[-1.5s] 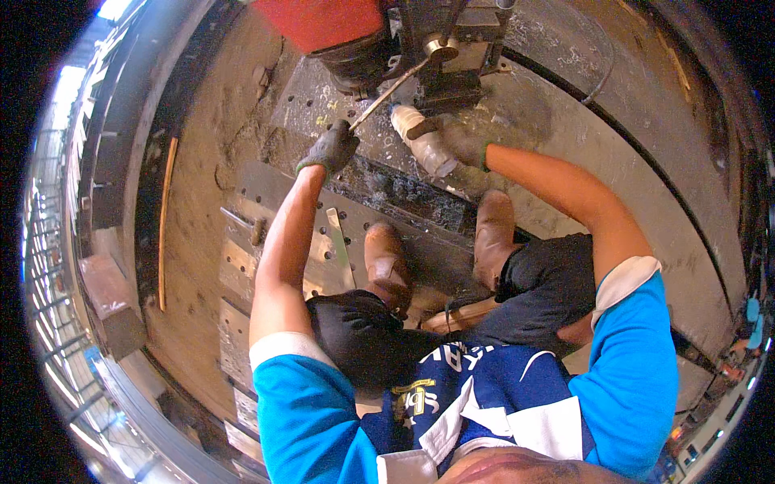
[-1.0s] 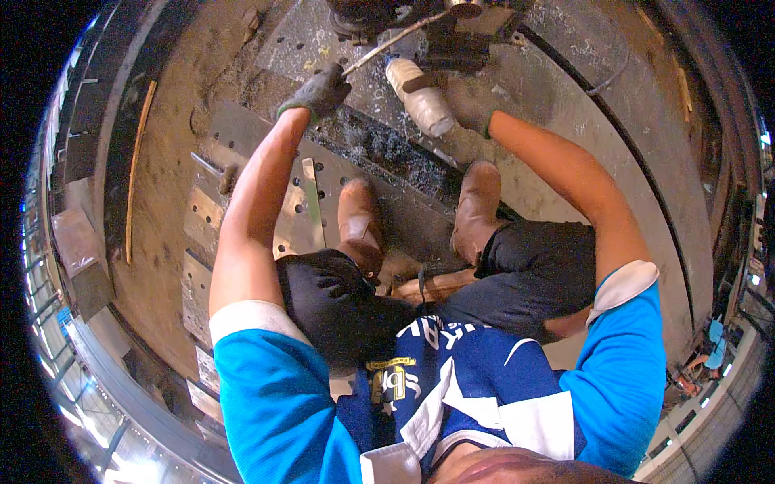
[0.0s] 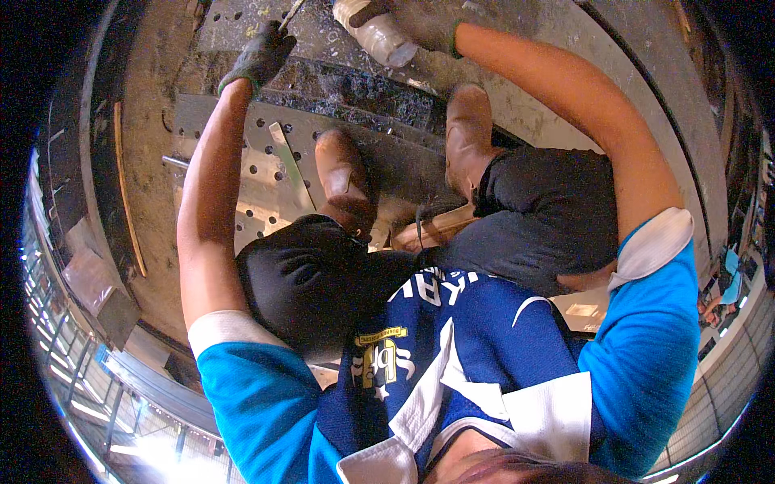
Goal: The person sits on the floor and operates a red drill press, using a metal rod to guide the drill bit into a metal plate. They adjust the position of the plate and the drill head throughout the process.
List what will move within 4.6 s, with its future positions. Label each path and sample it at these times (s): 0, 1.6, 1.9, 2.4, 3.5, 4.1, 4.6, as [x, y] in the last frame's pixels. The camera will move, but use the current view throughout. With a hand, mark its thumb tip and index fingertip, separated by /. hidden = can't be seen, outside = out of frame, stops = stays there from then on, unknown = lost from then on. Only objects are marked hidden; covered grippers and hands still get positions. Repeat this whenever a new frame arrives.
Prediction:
plastic bottle with blue cap: [375, 29] [390, 33] [386, 32] [389, 31] [392, 25] [383, 28] [376, 31]
drill press metal feed lever: [293, 11] [303, 16] [299, 14] [300, 13] outside [306, 2] [299, 2]
right hand: [375, 10]/[362, 15] [388, 1]/[367, 14] [382, 2]/[362, 15] stops

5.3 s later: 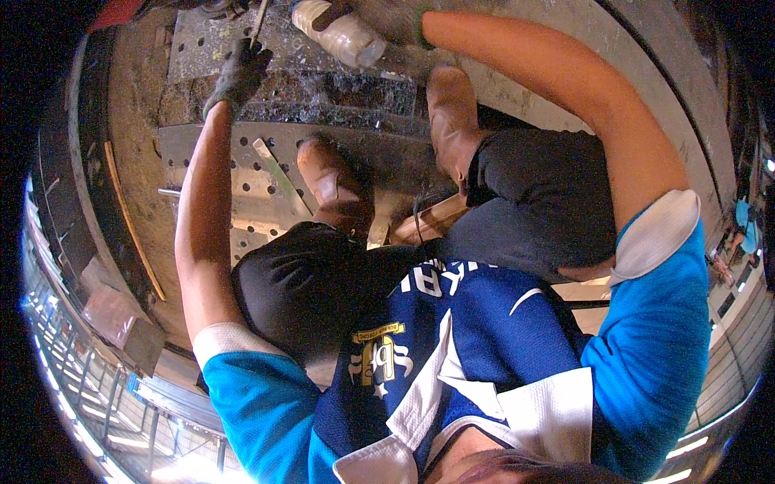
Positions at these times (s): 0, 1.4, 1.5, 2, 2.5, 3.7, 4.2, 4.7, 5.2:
drill press metal feed lever: [260, 17] outside outside stops
left hand: [268, 53]/[255, 50] [284, 47]/[277, 42] [285, 45]/[277, 41] [289, 46]/[281, 41] stops
right hand: [324, 13]/[313, 23] [348, 19]/[332, 27] [349, 25]/[335, 27] [345, 24]/[333, 37] [352, 12]/[338, 29] [359, 24]/[342, 29] [354, 21]/[340, 30] [353, 22]/[338, 29] [361, 17]/[345, 32]

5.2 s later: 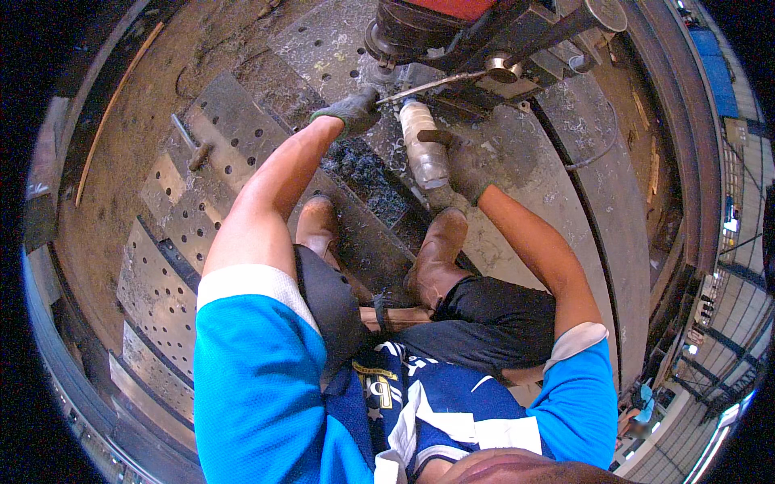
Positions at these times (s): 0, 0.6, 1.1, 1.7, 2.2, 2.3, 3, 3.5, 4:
right hand: [438, 137]/[419, 138] [432, 142]/[419, 137] [429, 142]/[414, 138] [431, 145]/[416, 138] [432, 141]/[420, 140] [428, 143]/[417, 139] [441, 139]/[420, 138] [423, 144]/[416, 140] [446, 139]/[419, 146]

